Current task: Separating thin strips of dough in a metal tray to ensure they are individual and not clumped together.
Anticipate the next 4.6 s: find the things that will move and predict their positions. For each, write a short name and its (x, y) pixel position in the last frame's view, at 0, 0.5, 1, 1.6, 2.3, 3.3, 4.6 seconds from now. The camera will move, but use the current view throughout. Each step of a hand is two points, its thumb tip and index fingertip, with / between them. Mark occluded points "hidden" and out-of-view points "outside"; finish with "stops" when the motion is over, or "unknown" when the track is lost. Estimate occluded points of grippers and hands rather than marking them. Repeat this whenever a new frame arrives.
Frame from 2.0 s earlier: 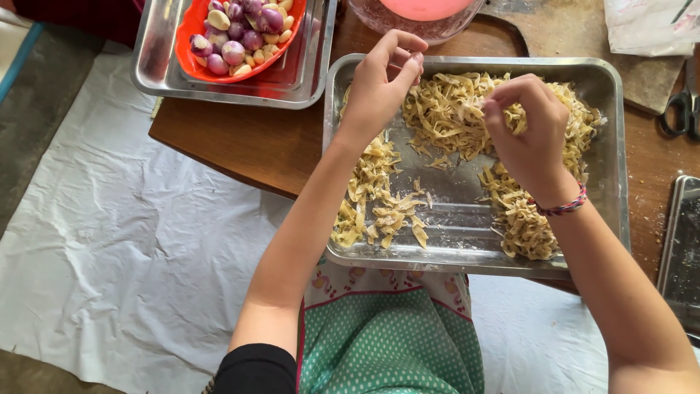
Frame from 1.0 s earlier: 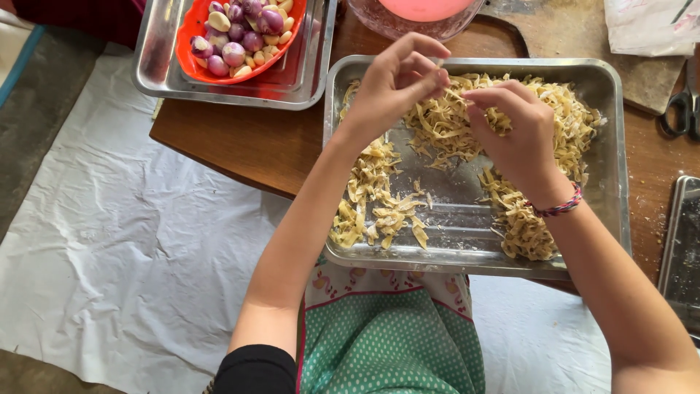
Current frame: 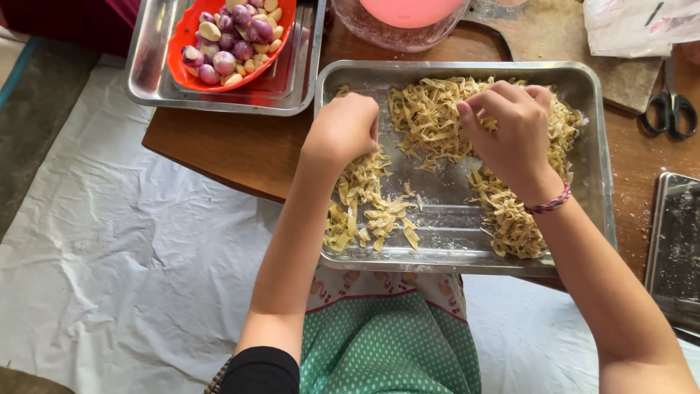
small clump of dough strips: hidden hidden (443, 132) (455, 102) (454, 104) (463, 100) (425, 86)
left hand: (376, 152)/(369, 147) (365, 132)/(369, 131) (433, 130)/(430, 135) (458, 93)/(464, 91) (445, 73)/(438, 42) (465, 106)/(460, 65) (418, 68)/(431, 55)
right hand: (460, 102)/(466, 109) (463, 103)/(467, 112) (454, 112)/(454, 116) (453, 112)/(452, 105) (455, 113)/(461, 86) (461, 107)/(486, 74) (528, 77)/(521, 80)

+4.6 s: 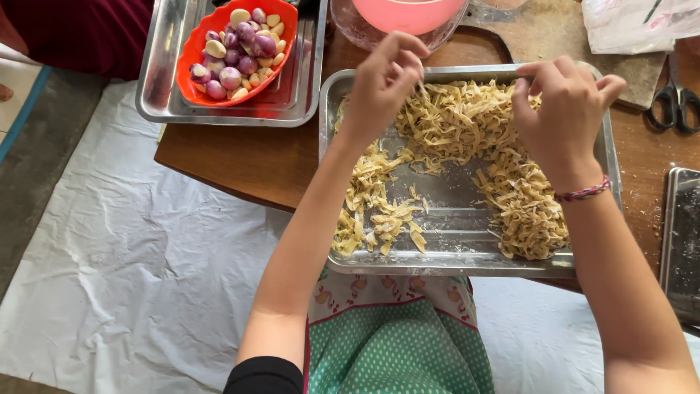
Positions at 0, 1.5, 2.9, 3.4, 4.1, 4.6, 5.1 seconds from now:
left hand: (415, 73)/(427, 61) (463, 121)/(460, 106) (452, 121)/(454, 129) (452, 111)/(457, 119) (450, 117)/(450, 91) (454, 120)/(454, 90) (456, 121)/(456, 84)
right hand: (525, 76)/(518, 80) (454, 118)/(462, 123) (466, 105)/(472, 85) (458, 113)/(468, 92) (450, 117)/(462, 96) (456, 114)/(463, 91) (457, 113)/(471, 84)

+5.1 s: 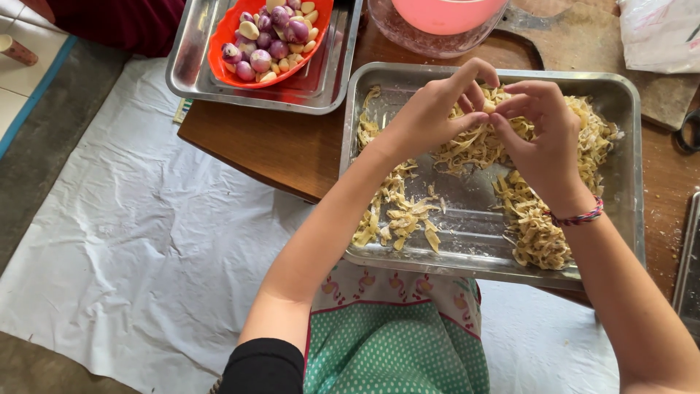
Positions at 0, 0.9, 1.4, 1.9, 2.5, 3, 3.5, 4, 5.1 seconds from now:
small clump of dough strips: (489, 108) (474, 106) (446, 72) hidden hidden hidden hidden hidden hidden
left hand: (488, 125)/(493, 88) (450, 82)/(458, 69) (447, 73)/(452, 68) (401, 151)/(396, 146) (490, 121)/(494, 104) (487, 95)/(491, 73) (486, 105)/(490, 99) (473, 87)/(478, 84) (482, 99)/(486, 91)
right hand: (489, 118)/(508, 90) (532, 110)/(527, 101) (532, 97)/(516, 92) (521, 102)/(511, 95) (472, 127)/(488, 116) (499, 120)/(492, 106) (500, 112)/(495, 97) (491, 115)/(493, 113) (488, 128)/(481, 121)

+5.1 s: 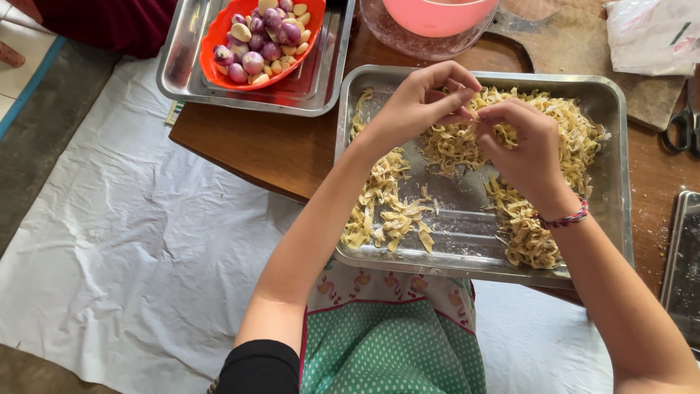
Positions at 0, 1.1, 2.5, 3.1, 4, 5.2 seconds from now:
small clump of dough strips: (471, 113) (479, 124) (474, 114) (478, 120) (499, 105) (486, 108)
left hand: (474, 100)/(478, 93) (477, 123)/(481, 117) (472, 112)/(480, 108) (485, 140)/(475, 125) (472, 104)/(462, 104) (486, 116)/(481, 120)
right hand: (480, 129)/(473, 121) (489, 124)/(486, 125) (473, 122)/(472, 119) (475, 120)/(477, 125) (503, 100)/(497, 105) (489, 113)/(496, 101)

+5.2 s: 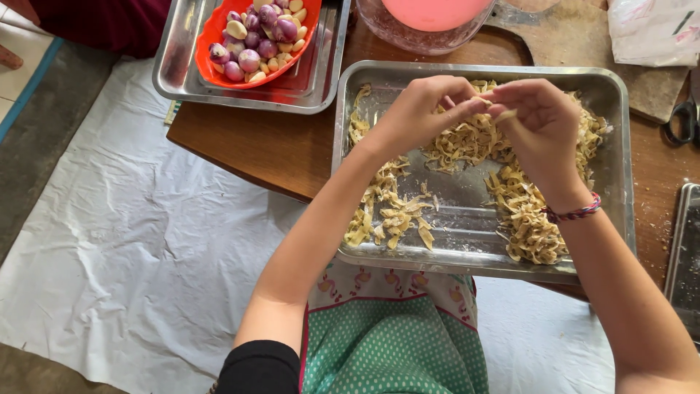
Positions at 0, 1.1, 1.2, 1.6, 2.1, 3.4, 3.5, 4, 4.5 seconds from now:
small clump of dough strips: (485, 102) (458, 79) (469, 87) (470, 108) (457, 85) (489, 102) (488, 110) (492, 95) (491, 87)
left hand: (485, 110)/(480, 114) (453, 78)/(463, 73) (456, 89)/(472, 83) (459, 106)/(482, 104) (450, 79)/(459, 81) (479, 107)/(477, 100) (485, 119)/(482, 101) (477, 110)/(475, 114) (461, 94)/(473, 92)
right hand: (488, 107)/(495, 95) (523, 88)/(511, 83) (509, 95)/(502, 91) (475, 113)/(476, 108) (486, 104)/(485, 106) (499, 99)/(502, 103) (493, 102)/(496, 108) (516, 92)/(517, 100) (531, 87)/(526, 98)

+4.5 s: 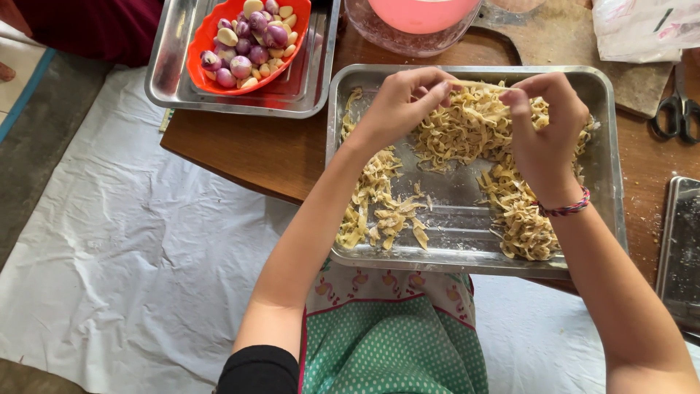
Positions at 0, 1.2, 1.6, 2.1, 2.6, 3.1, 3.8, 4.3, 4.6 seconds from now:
small clump of dough strips: (479, 86) (455, 106) hidden hidden hidden hidden hidden hidden hidden
folded yellow dough strip: hidden hidden hidden hidden hidden (460, 106) (475, 103) (476, 97) (469, 95)
left hand: (450, 94)/(462, 92) (406, 109)/(393, 124) (380, 139)/(385, 136) (362, 133)/(372, 131) (413, 115)/(428, 113) (466, 113)/(458, 55) (470, 114)/(470, 90) (472, 107)/(475, 105) (466, 99)/(468, 108)
right hand: (518, 86)/(514, 97) (509, 93)/(500, 90) (496, 97)/(492, 96) (493, 96)/(489, 99) (487, 102)/(479, 106) (460, 113)/(469, 117) (474, 106)/(480, 112) (478, 101)/(490, 103) (475, 104)/(474, 109)

